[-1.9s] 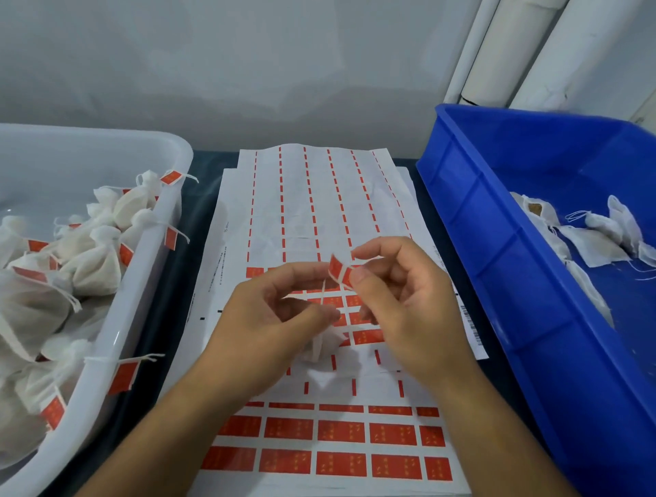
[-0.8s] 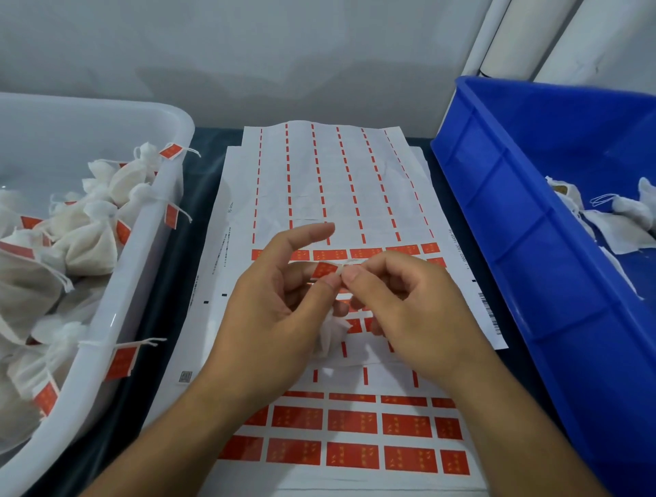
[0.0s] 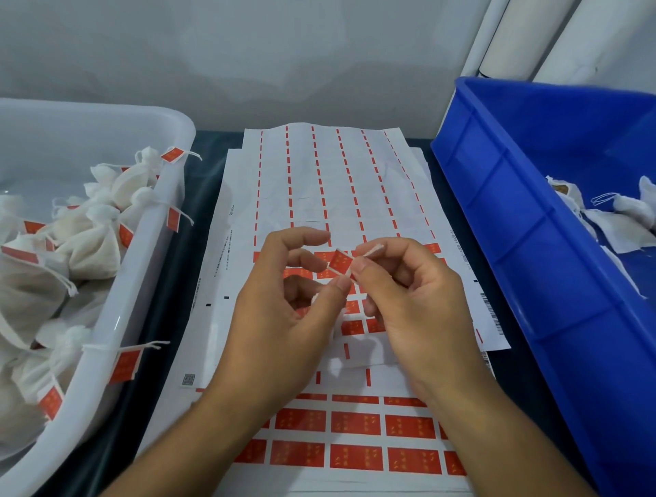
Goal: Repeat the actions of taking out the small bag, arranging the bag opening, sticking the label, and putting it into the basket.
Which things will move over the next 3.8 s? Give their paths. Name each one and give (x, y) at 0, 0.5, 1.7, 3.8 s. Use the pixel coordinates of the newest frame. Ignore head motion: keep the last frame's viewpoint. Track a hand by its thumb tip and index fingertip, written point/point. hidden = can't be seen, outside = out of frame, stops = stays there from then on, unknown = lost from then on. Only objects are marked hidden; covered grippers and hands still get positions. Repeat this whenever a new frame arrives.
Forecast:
small white drawstring bag: (323, 320) (313, 305) (316, 302) hidden
left hand: (349, 281)/(329, 235) (353, 275)/(348, 264) (355, 283)/(345, 265) unknown
right hand: (358, 262)/(358, 254) (361, 259)/(377, 252) (359, 256)/(344, 254) unknown

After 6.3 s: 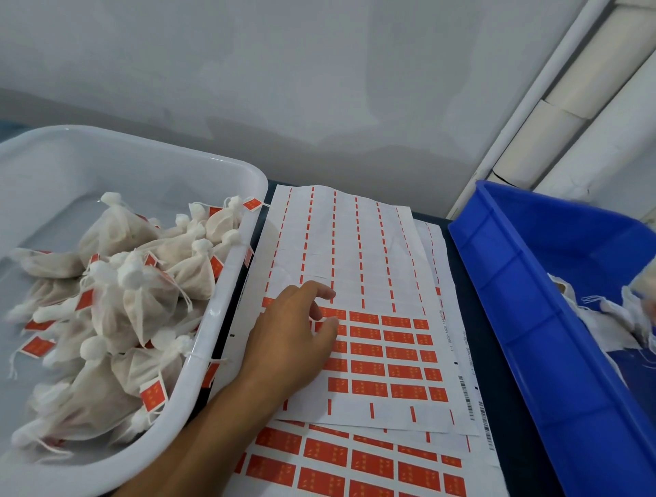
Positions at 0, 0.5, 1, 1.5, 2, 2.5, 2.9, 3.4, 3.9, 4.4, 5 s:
small white drawstring bag: hidden hidden (329, 292) (345, 319) (353, 326) (360, 323) (381, 326) (338, 285) (348, 303) (352, 321) (358, 346)

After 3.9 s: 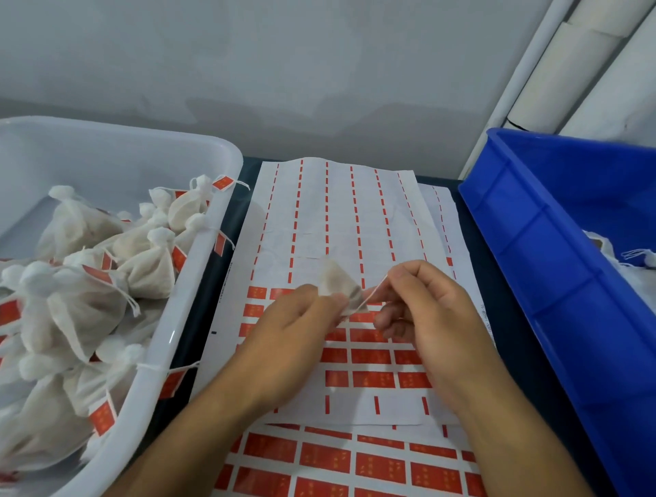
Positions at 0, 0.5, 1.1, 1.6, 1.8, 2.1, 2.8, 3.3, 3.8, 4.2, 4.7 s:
small white drawstring bag: (339, 286) (345, 306) (353, 336) (348, 325) (360, 319) (372, 313) (374, 314) (374, 321) (373, 319) (372, 318) (373, 326)
left hand: (340, 283)/(344, 313) (371, 319)/(387, 344) (349, 295)/(367, 343) unknown
right hand: (390, 269)/(376, 289) (356, 297)/(349, 304) (359, 316)/(359, 303) (353, 336)/(336, 300) (358, 320)/(346, 295) (371, 299)/(359, 295) (372, 279)/(358, 293) (376, 288)/(344, 289) (369, 286)/(346, 289) (363, 287)/(346, 292) (361, 288)/(356, 295)

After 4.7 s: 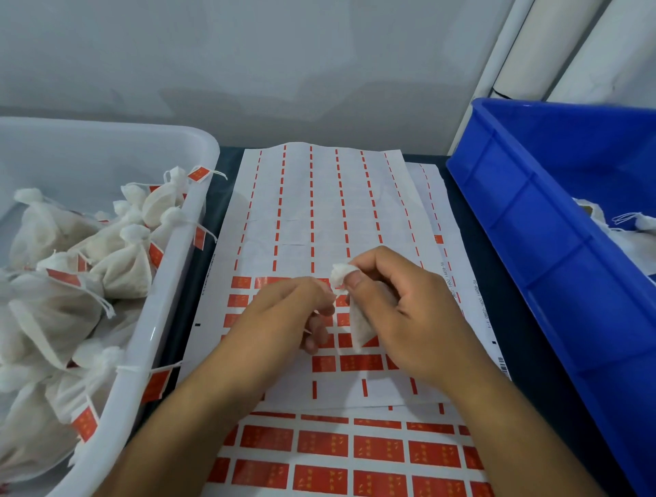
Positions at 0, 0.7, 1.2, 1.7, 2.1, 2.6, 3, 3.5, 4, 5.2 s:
small white drawstring bag: (360, 309) (361, 305) (370, 297) (373, 317) (376, 311) (374, 312) (368, 312) (353, 269) stops
left hand: (322, 306)/(328, 332) (321, 295)/(328, 304) (298, 275)/(296, 284) (269, 260)/(264, 268) (320, 256)/(331, 244) (316, 265)/(335, 303) (282, 246)/(305, 271) (333, 274)/(325, 273) (384, 359)/(364, 327) (445, 341)/(432, 312)
right hand: (346, 273)/(342, 280) (350, 271)/(333, 242) (337, 296)/(327, 250) (331, 309)/(338, 300) (345, 287)/(350, 278) (346, 296)/(348, 287) (358, 281)/(365, 270) (389, 251)/(397, 234) (468, 303)/(476, 301) (455, 325)/(442, 304)

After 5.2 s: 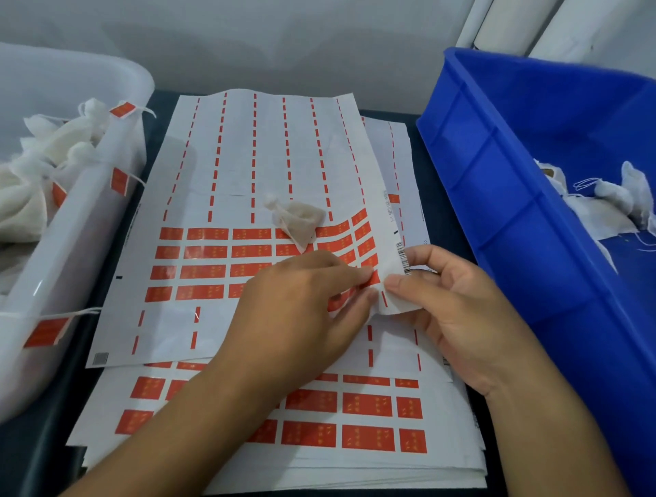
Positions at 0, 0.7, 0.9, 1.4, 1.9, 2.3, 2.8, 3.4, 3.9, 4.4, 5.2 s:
small white drawstring bag: (298, 220) (298, 220) (298, 220) (298, 220) (298, 220) (298, 220) (298, 220) (298, 220) (308, 286) stops
red sticker label: (346, 294) (341, 293) (336, 290) (330, 273) (312, 233) (276, 200) (265, 173) (311, 225) (351, 193) (354, 196) (314, 222)
left hand: (384, 293)/(376, 266) (375, 283)/(377, 289) (370, 278)/(373, 290) (350, 252)/(347, 267) (327, 240)/(327, 245) (294, 220)/(302, 211) (281, 221)/(248, 176) (309, 231)/(307, 230) (298, 237)/(326, 229) (300, 235)/(275, 187) (314, 252)/(323, 209)
right hand: (394, 277)/(387, 259) (387, 287)/(391, 267) (389, 286)/(392, 268) (400, 279)/(422, 233) (331, 234)/(329, 228) (305, 203)/(303, 209) (293, 177)/(297, 166) (336, 215)/(337, 204) (374, 203)/(369, 200) (373, 205)/(370, 200) (334, 228)/(345, 222)

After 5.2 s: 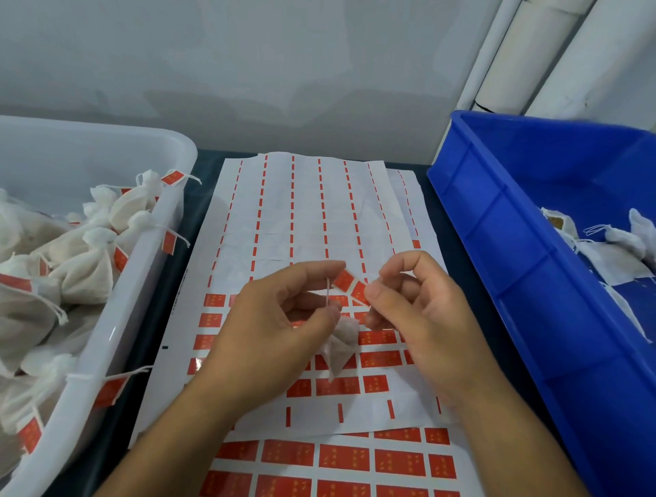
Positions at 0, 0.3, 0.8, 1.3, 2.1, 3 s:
small white drawstring bag: (340, 343) (345, 362) (346, 359) (345, 360) (326, 316) (314, 310)
red sticker label: (353, 287) (336, 307) (336, 302) (333, 300) (346, 272) (347, 280)
left hand: (344, 307)/(354, 268) (355, 313)/(373, 281) (348, 307)/(356, 256) (350, 300)/(353, 252) (360, 297)/(355, 284) (348, 284)/(347, 279)
right hand: (364, 284)/(374, 280) (349, 305)/(374, 300) (349, 298)/(371, 279) (348, 294)/(349, 287) (366, 278)/(380, 275) (358, 279)/(369, 240)

